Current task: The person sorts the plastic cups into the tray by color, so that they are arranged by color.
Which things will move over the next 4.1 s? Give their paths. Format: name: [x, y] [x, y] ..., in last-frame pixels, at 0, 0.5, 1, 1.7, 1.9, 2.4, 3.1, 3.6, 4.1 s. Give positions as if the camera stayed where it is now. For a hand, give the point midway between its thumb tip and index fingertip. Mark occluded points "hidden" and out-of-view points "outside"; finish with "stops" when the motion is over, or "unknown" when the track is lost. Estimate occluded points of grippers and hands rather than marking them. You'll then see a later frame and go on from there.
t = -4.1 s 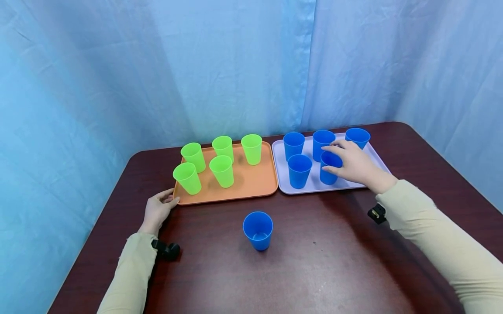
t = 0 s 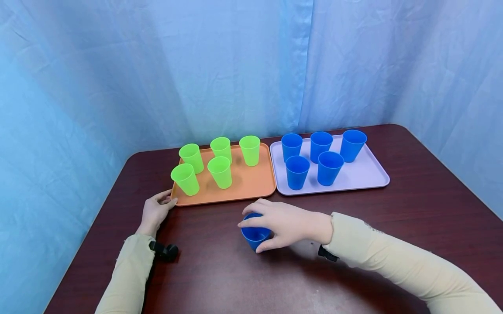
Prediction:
blue plastic cup: [256, 233] [256, 233] [257, 230] [273, 221] [279, 216] [298, 212] [348, 182] [364, 166] hidden
right hand: [251, 237] [251, 237] [254, 236] [268, 225] [273, 220] [293, 214] [344, 181] [361, 161] unknown

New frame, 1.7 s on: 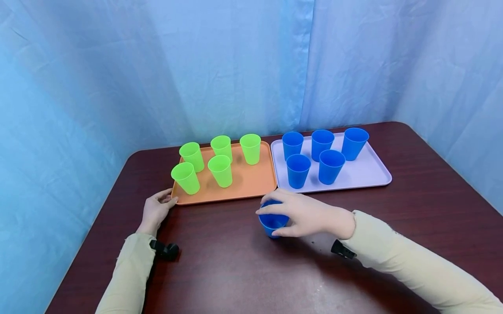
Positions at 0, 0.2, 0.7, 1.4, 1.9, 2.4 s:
blue plastic cup: [273, 220] [279, 216] [299, 211] [350, 181] [366, 165] hidden
right hand: [268, 224] [274, 219] [294, 214] [345, 180] [363, 159] unknown

